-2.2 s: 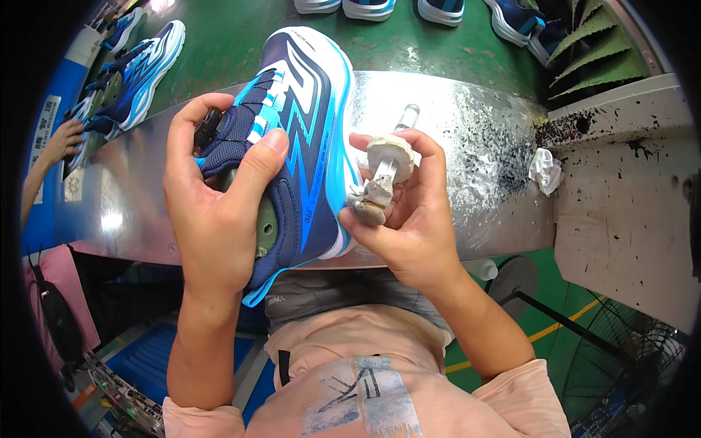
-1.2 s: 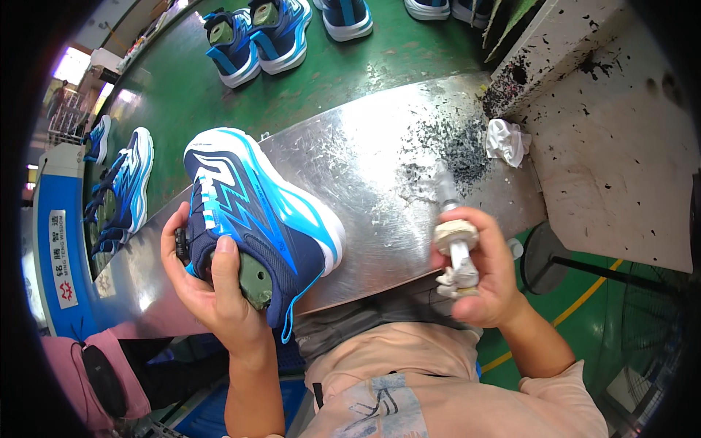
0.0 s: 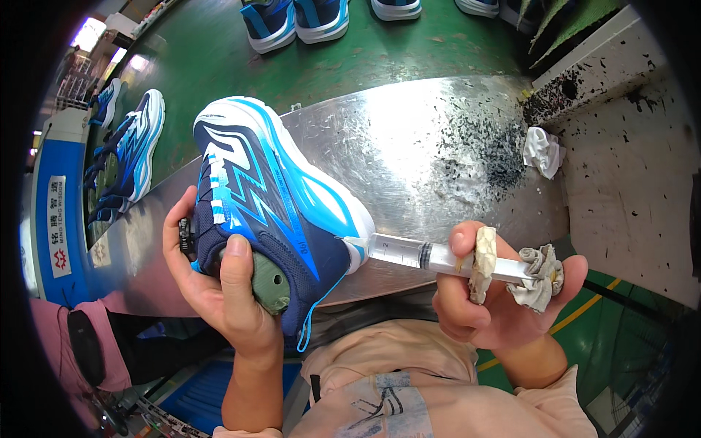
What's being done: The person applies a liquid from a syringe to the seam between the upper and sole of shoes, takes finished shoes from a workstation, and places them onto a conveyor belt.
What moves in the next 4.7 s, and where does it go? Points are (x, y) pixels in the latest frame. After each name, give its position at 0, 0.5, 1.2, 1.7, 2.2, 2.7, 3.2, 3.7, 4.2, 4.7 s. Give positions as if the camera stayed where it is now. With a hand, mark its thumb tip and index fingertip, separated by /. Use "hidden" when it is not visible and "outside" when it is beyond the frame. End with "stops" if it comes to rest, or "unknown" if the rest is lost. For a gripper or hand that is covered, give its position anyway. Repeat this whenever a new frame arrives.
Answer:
clear syringe with padded plunger: (460, 261) (441, 285) (533, 192) (483, 204) (483, 211) (468, 187) (543, 193) (542, 231) (501, 226) (524, 197)
navy, blue and white sneaker: (274, 214) (275, 215) (252, 216) (215, 25) (235, 34) stops
navy, blue and white sneaker: (131, 150) (131, 150) (131, 150) (131, 150) (147, 145) (167, 158) (189, 182) (233, 223) (262, 234) (296, 246)
left hand: (236, 236)/(192, 192) (234, 238)/(189, 192) (219, 240)/(183, 210) (215, 37)/(186, 12) (127, 167)/(107, 175) (129, 173)/(125, 167) (253, 298)/(196, 268) (212, 271)/(206, 193) (209, 263)/(207, 207) (272, 297)/(266, 260)
right hand: (607, 259)/(451, 243) (591, 321)/(408, 267) (562, 269)/(527, 165) (449, 261)/(476, 190) (447, 271)/(477, 197) (441, 235)/(465, 161) (563, 190)/(514, 182) (576, 261)/(535, 210) (489, 264)/(485, 202) (504, 232)/(504, 178)

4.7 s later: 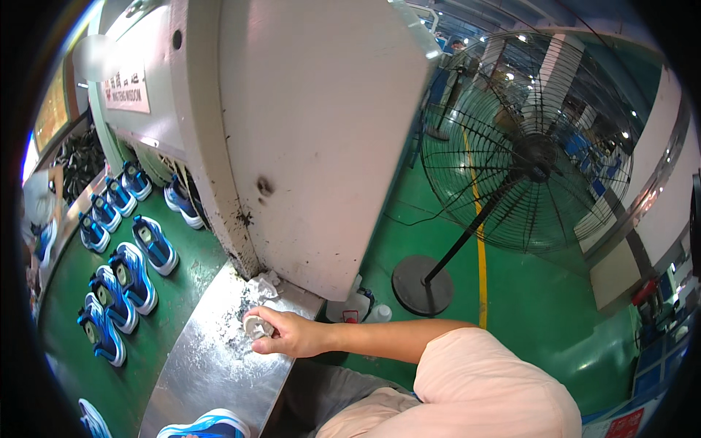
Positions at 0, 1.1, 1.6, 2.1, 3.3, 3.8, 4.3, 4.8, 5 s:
clear syringe with padded plunger: (255, 326) outside outside outside (243, 430) (257, 404) (257, 404) (255, 386) (256, 387)
navy, blue and white sneaker: (206, 427) outside outside outside outside outside (207, 437) (216, 415) (221, 417)
left hand: outside/(195, 436) outside outside outside outside outside outside/(188, 434) (204, 419)/(175, 393) (201, 409)/(170, 391)
right hand: (255, 352)/(244, 327) (88, 401)/outside unknown

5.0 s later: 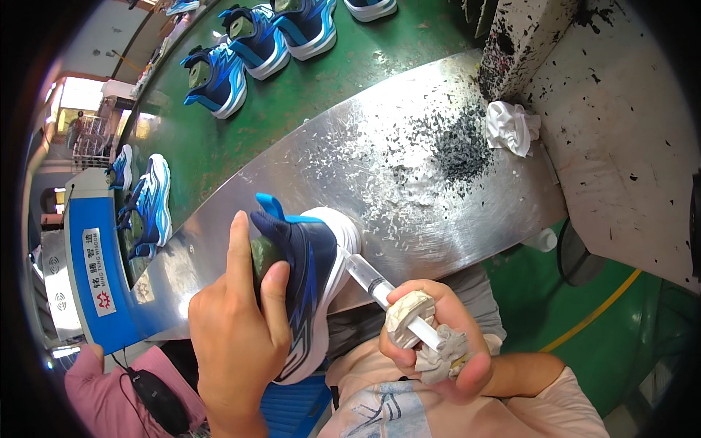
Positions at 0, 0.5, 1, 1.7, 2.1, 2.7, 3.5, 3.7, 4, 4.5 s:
clear syringe with padded plunger: (403, 310) (357, 367) (307, 235) (230, 343) (323, 371) (402, 352) (376, 327) (364, 331) (446, 216) (445, 215)
navy, blue and white sneaker: (305, 283) (309, 286) (298, 297) (311, 322) (305, 327) (279, 321) (262, 266) (255, 261) (166, 150) (231, 91)
left hand: (276, 269)/(240, 218) (259, 240)/(231, 218) (274, 343)/(263, 317) (292, 369)/(274, 374) (290, 366)/(269, 375) (270, 355)/(234, 358) (232, 297)/(204, 243) (221, 284)/(204, 230) (155, 171)/(144, 150) (186, 113)/(169, 112)
right hand: (495, 365)/(379, 287) outside/(350, 333) (352, 165)/(289, 229) (141, 367)/(266, 330) outside/(335, 359) (542, 415)/(401, 334) (423, 432)/(366, 312) (414, 431)/(359, 311) (429, 307)/(437, 203) (427, 267)/(441, 205)

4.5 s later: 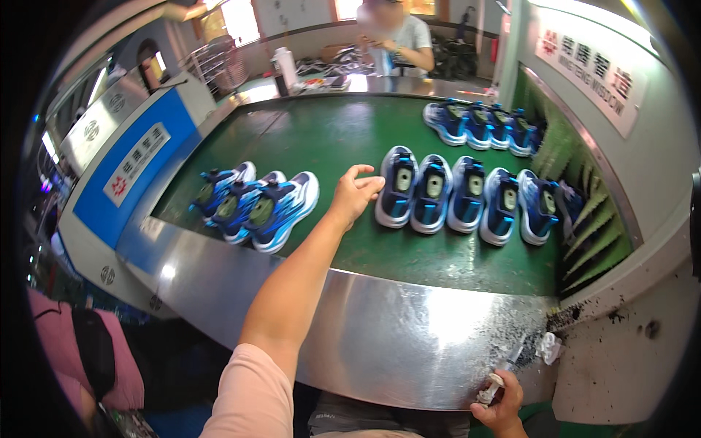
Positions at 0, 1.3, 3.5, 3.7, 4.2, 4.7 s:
clear syringe with padded plunger: (496, 380) (555, 363) (439, 434) outside (475, 431) (474, 430)
navy, blue and white sneaker: (282, 210) (409, 334) (363, 387) (370, 390) (385, 391) (407, 387)
left hand: (376, 188)/(362, 168) (383, 349)/(405, 306) (368, 433)/(377, 426) (366, 430)/(374, 423) (368, 423)/(380, 413) (380, 413)/(390, 389)
right hand: (469, 404)/(496, 374) (579, 372)/(553, 363) outside/(433, 426) outside/(452, 433) (552, 429)/(471, 428) outside/(460, 426)

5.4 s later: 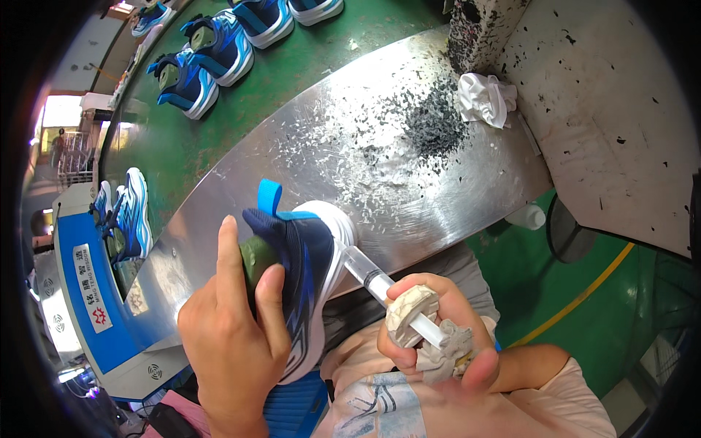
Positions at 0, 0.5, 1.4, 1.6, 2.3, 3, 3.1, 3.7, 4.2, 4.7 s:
clear syringe with padded plunger: (405, 309) (353, 370) (204, 342) (243, 358) (414, 354) (378, 331) (368, 338) (407, 197) (409, 193) (401, 189)
navy, blue and white sneaker: (301, 279) (295, 294) (287, 318) (301, 322) (263, 325) (244, 264) (239, 264) (158, 138) (167, 125) (167, 125)
navy, blue and white sneaker: (129, 216) (129, 216) (129, 216) (129, 216) (129, 216) (129, 216) (129, 216) (129, 216) (141, 211) (155, 239)
left hand: (266, 272)/(229, 223) (243, 239)/(220, 215) (281, 363)/(266, 371) (293, 366)/(272, 374) (262, 361)/(224, 357) (223, 301)/(192, 246) (220, 295)/(191, 238) (157, 145)/(131, 134) (139, 237)/(125, 245) (162, 264)/(148, 264)
right hand: (503, 363)/(378, 282) outside/(356, 344) (117, 357)/(239, 324) (151, 429)/(269, 342) (577, 404)/(407, 333) (445, 426)/(370, 300) (423, 433)/(363, 316) (396, 252)/(400, 174) (394, 254)/(401, 173) (389, 251)/(393, 172)

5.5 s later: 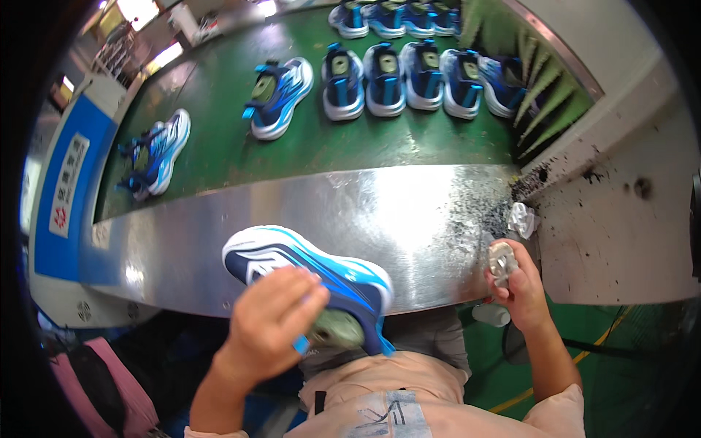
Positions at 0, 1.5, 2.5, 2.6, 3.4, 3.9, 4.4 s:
clear syringe with padded plunger: (501, 257) (241, 269) (400, 334) (413, 335) (458, 317) (455, 311) (483, 297)
navy, blue and white sneaker: (312, 283) (323, 303) (315, 303) (314, 303) (333, 297) (354, 279) (399, 283)
left hand: (309, 323)/(318, 289) (339, 363)/(343, 350) (333, 355)/(334, 343) (328, 349)/(334, 339) (348, 351)/(322, 308) (347, 317)/(343, 257) (382, 280)/(377, 235)
right hand: (523, 268)/(499, 244) (186, 205)/(252, 256) (481, 346)/(397, 324) (504, 345)/(409, 329) (544, 307)/(444, 315) (525, 314)/(433, 309) (541, 308)/(455, 291)

